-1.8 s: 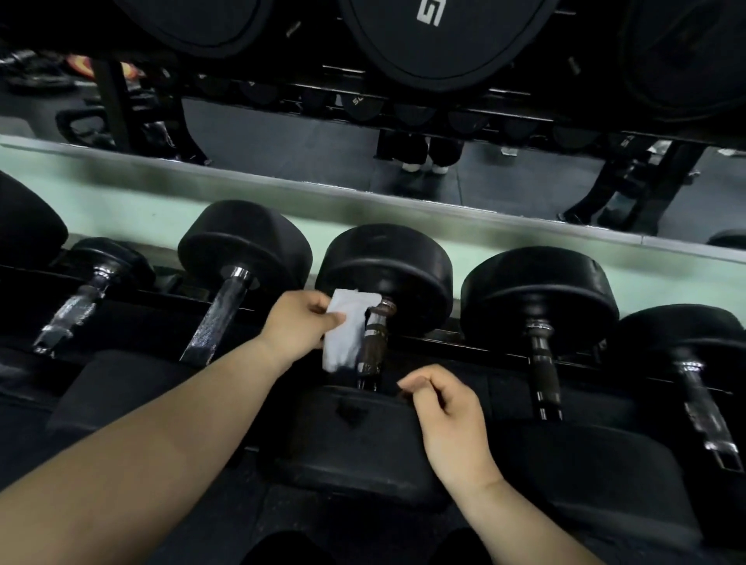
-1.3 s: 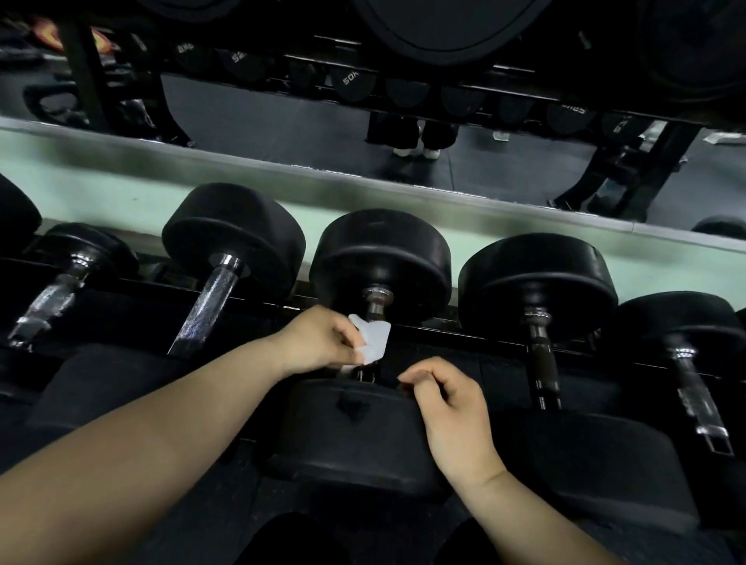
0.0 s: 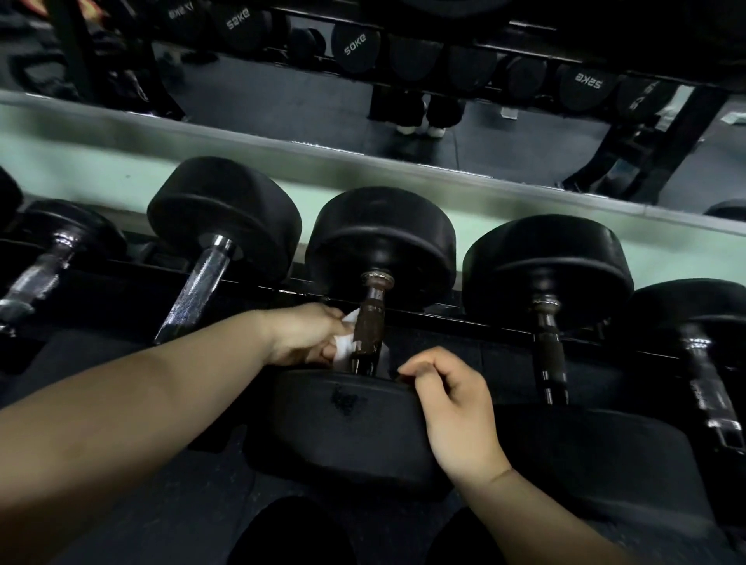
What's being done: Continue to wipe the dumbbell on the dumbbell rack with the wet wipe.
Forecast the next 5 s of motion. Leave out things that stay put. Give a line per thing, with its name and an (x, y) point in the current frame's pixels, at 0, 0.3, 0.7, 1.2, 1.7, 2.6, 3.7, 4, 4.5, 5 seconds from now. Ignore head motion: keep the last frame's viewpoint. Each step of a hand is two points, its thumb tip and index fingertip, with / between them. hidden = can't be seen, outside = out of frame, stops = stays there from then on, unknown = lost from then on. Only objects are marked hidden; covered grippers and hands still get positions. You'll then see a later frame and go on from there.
white wet wipe: (347, 343) (350, 323) (361, 314) (381, 332) (382, 288) (536, 341) (543, 343) (604, 366) (581, 377) (587, 371)
left hand: (355, 326)/(358, 331) (344, 311)/(354, 311) (348, 300)/(362, 302) (354, 320)/(367, 326) (361, 254)/(373, 263) (633, 471)/(615, 421) (603, 457)/(609, 419) (597, 457)/(604, 420) (591, 454)/(602, 423) (595, 456)/(611, 399)
right hand: (413, 367)/(394, 378) (411, 364)/(394, 378) (413, 367)/(396, 379) (407, 359)/(398, 383) (410, 328)/(453, 270) (555, 343)/(535, 334) (551, 348)/(538, 341) (586, 346)/(595, 348) (566, 389)/(570, 380) (567, 377)/(567, 368)

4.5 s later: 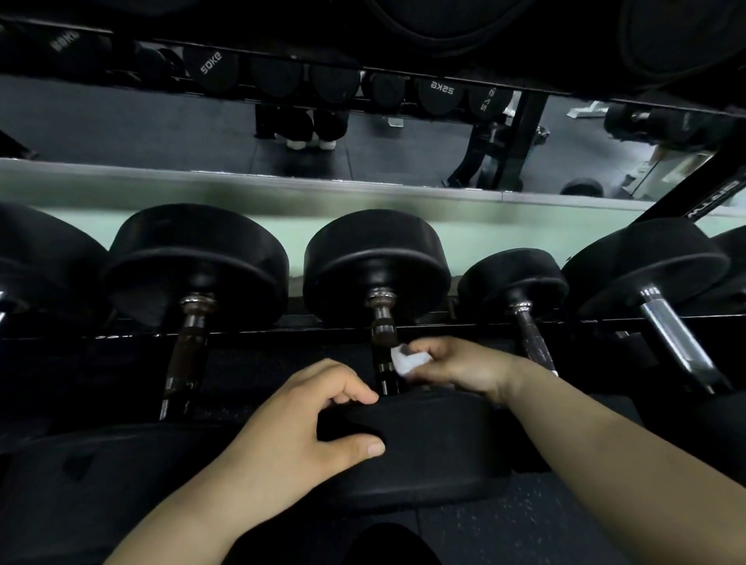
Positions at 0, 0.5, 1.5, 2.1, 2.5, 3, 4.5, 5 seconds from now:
white wet wipe: (409, 361) (411, 355) (320, 343) (365, 331) (379, 365) (379, 365) (363, 333) (343, 336)
left hand: (386, 442)/(385, 409) (389, 442)/(391, 382) (327, 317)/(312, 324) (383, 305)/(382, 319) (380, 379)/(383, 364) (380, 371)/(384, 359) (347, 327)/(361, 317) (324, 322)/(341, 304)
right hand: (401, 375)/(397, 367) (397, 364)/(392, 356) (413, 334)/(401, 337) (431, 355)/(418, 380) (433, 355)/(422, 386) (434, 358)/(425, 392) (438, 357)/(427, 385) (434, 360)/(424, 364)

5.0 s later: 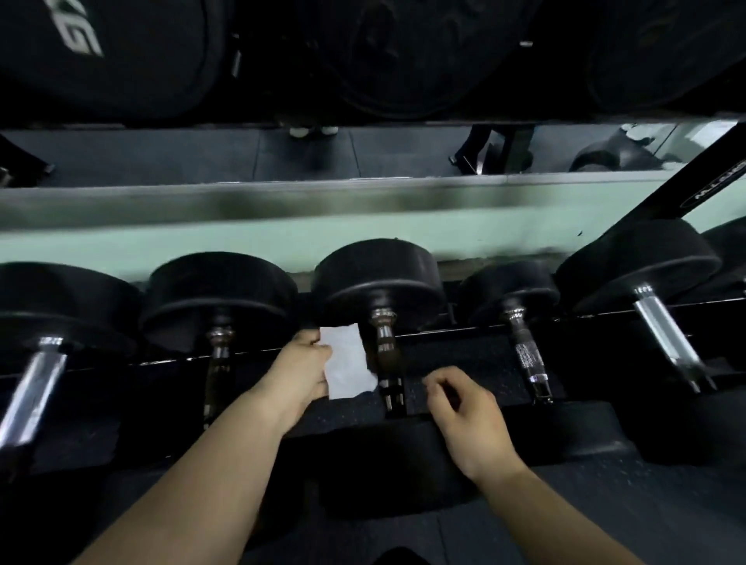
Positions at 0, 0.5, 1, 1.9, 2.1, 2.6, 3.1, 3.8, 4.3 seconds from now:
white wet wipe: (346, 361) (493, 340) outside (529, 338) (517, 345) (522, 355) (521, 359) (520, 356) (533, 349)
left hand: (329, 350)/(343, 332) (447, 278)/(509, 244) outside (605, 410)/(574, 399) (599, 409)/(575, 399) (594, 410)/(581, 397) (584, 408)/(573, 397) (588, 410)/(575, 398) (592, 410)/(581, 399)
right hand: (426, 383)/(417, 387) (597, 240)/(462, 322) outside (545, 325)/(529, 316) (528, 336)/(529, 309) (527, 369)/(529, 353) (529, 346)/(526, 354) (531, 345)/(520, 348) (528, 344)/(546, 349)

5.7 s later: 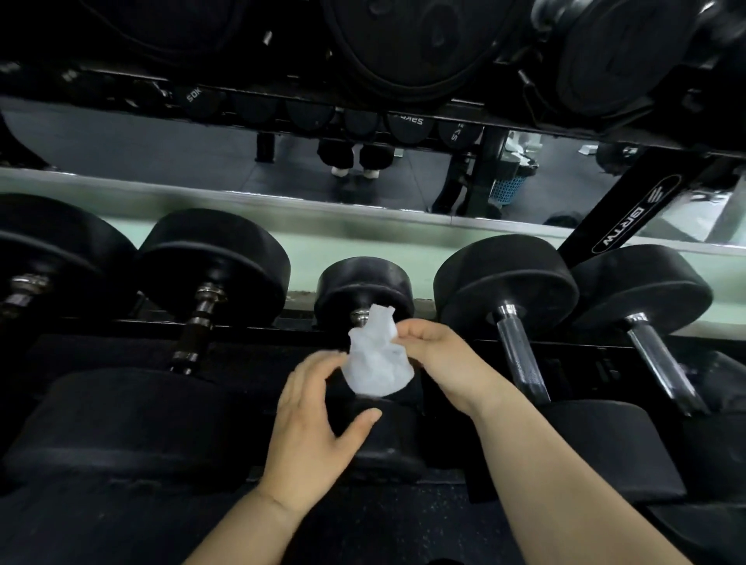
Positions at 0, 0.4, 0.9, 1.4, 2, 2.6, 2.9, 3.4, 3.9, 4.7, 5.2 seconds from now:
white wet wipe: (377, 355) (342, 351) (335, 349) (339, 384) (334, 372) (349, 370) (343, 361) (338, 367) (342, 382) (594, 168) outside
left hand: (384, 405)/(363, 358) (337, 338)/(328, 347) (349, 336)/(335, 337) (343, 385)/(355, 381) (337, 359)/(348, 348) (334, 378)/(359, 367) (335, 366)/(358, 334) (338, 348)/(351, 339) (337, 388)/(350, 381) (494, 134)/(535, 96) outside
right hand: (384, 342)/(378, 345) (396, 348)/(384, 335) (398, 377)/(396, 408) (400, 385)/(397, 410) (396, 384)/(392, 413) (400, 392)/(395, 412) (399, 391)/(395, 414) (399, 385)/(407, 418) (398, 387)/(402, 416) (625, 181)/(663, 136) outside

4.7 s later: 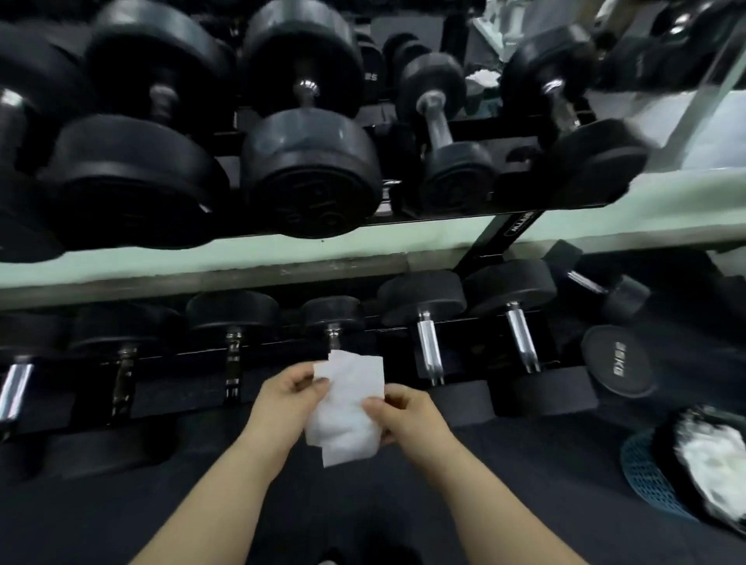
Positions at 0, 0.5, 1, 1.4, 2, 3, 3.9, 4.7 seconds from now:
white wet wipe: (347, 407) (539, 392) (483, 337) (424, 337) (422, 361) (426, 348) (436, 354) (449, 355)
left hand: (329, 378)/(341, 363) (446, 410)/(468, 393) (459, 381)/(455, 379) (464, 391)/(463, 389) (458, 391)/(450, 374) (455, 389)/(450, 377) (458, 391)/(452, 372) (440, 376)/(442, 365)
right hand: (360, 403)/(355, 410) (548, 392)/(542, 390) (489, 329)/(482, 327) (432, 333)/(421, 328) (430, 367)/(422, 371) (433, 342)/(428, 348) (437, 348)/(440, 353) (448, 346)/(448, 349)

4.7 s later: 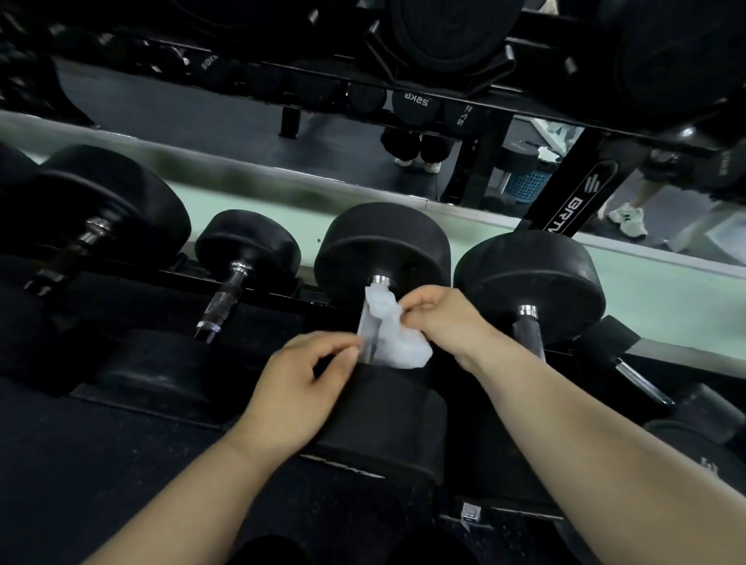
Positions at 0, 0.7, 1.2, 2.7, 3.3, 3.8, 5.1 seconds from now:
white wet wipe: (392, 331) (310, 304) (351, 323) (352, 318) (341, 346) (343, 350) (593, 325)
left hand: (355, 345)/(367, 329) (312, 284)/(304, 302) (361, 322)/(357, 317) (361, 308)/(371, 299) (358, 355)/(368, 345) (347, 367)/(356, 352) (593, 446)/(579, 388)
right hand: (396, 320)/(391, 313) (397, 322)/(392, 352) (396, 336)/(395, 365) (394, 338)/(393, 367) (394, 341)/(395, 373) (395, 338)/(393, 368) (587, 312)/(587, 326)

